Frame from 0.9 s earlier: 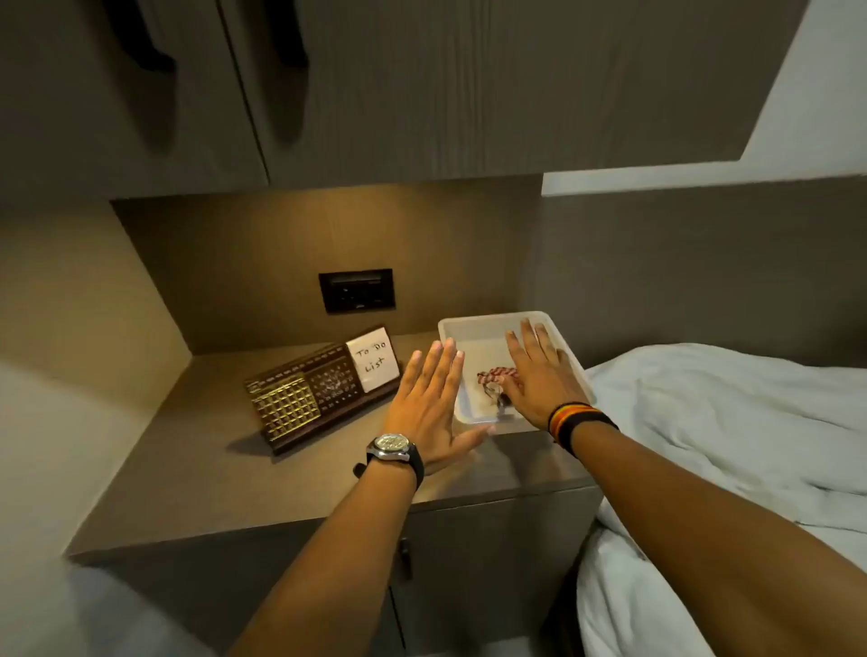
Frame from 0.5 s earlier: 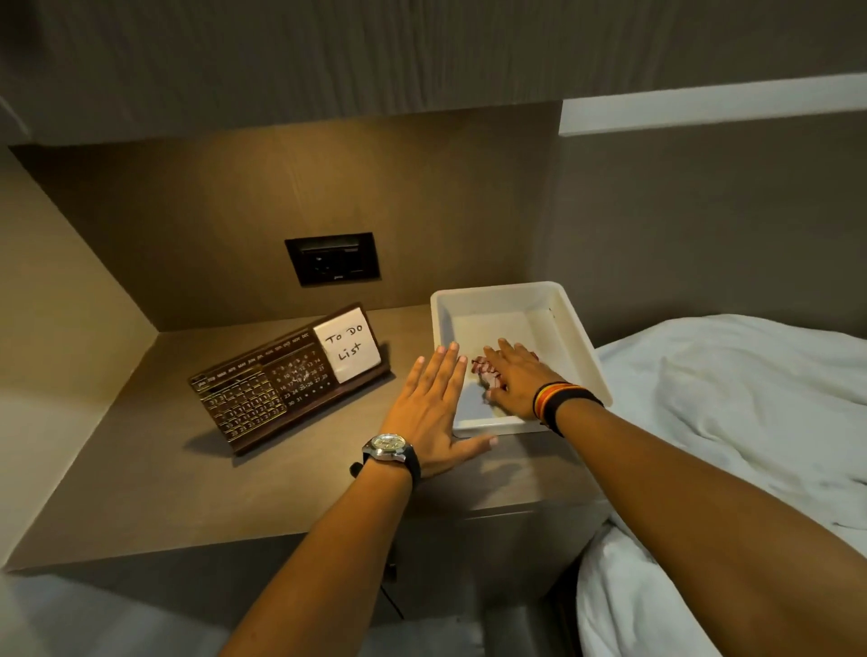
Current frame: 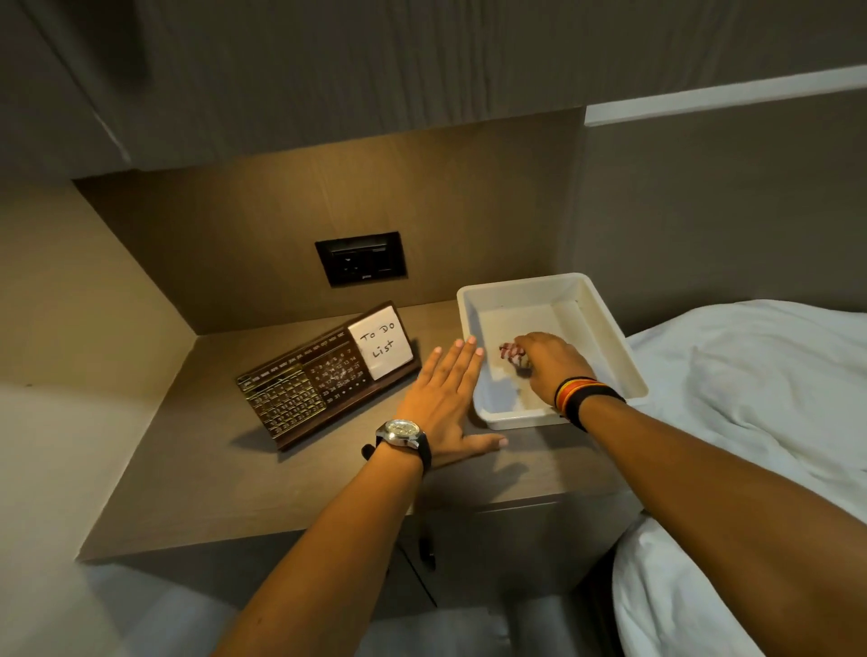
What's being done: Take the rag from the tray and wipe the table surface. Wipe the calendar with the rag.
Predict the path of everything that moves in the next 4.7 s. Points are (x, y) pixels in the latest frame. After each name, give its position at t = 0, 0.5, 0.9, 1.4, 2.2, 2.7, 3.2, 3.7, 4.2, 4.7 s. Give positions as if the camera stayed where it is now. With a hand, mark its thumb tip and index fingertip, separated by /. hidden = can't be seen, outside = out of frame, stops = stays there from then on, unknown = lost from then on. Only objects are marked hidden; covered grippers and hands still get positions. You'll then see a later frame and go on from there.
red and white checked rag: (515, 356) (352, 347) (297, 361) (308, 365) (310, 361) (305, 377) (314, 363) (312, 371) (317, 375) (335, 362)
left hand: (501, 434)/(471, 346) (322, 420)/(309, 317) (253, 444)/(300, 326) (267, 442)/(303, 330) (277, 446)/(303, 332) (279, 447)/(307, 331) (279, 446)/(306, 331) (282, 446)/(308, 332) stops
right hand: (529, 366)/(519, 344) (389, 374)/(374, 324) (326, 394)/(325, 342) (322, 398)/(339, 351) (328, 401)/(339, 348) (328, 407)/(332, 356) (334, 389)/(337, 340) (324, 399)/(340, 354) (334, 401)/(358, 354) (340, 393)/(366, 349)

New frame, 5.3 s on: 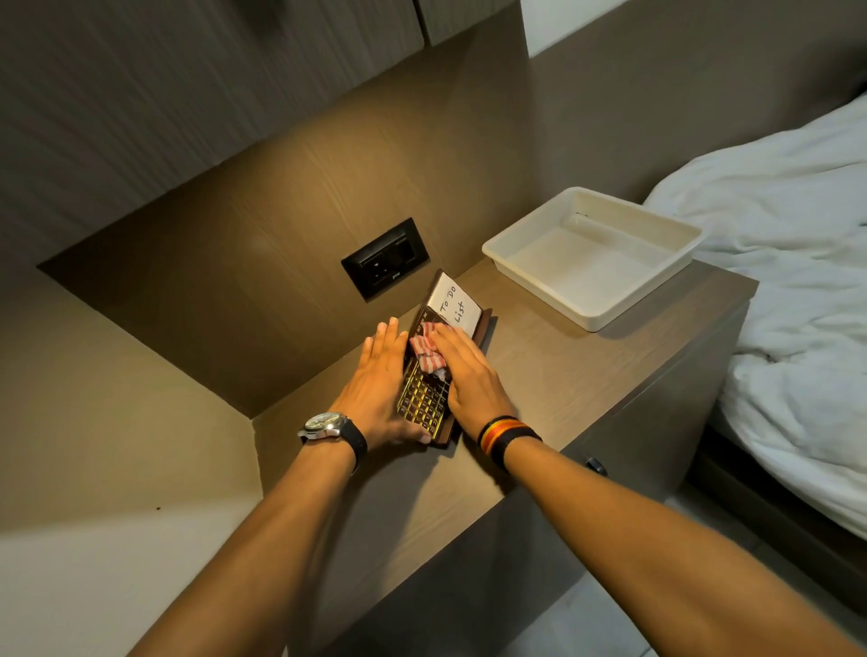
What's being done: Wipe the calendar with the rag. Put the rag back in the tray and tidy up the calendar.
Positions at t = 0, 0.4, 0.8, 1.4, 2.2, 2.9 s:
red and white checked rag: (428, 352) (427, 362) (513, 262) (575, 255) (599, 256) (599, 256)
left hand: (434, 437)/(400, 324) (436, 438)/(399, 323) (509, 373)/(442, 263) (655, 301)/(553, 255) (575, 324)/(489, 295) (416, 379)/(385, 414)
right hand: (453, 377)/(438, 325) (455, 389)/(437, 337) (556, 278)/(523, 235) (604, 255)/(568, 233) (506, 276)/(489, 249) (447, 290)/(441, 284)

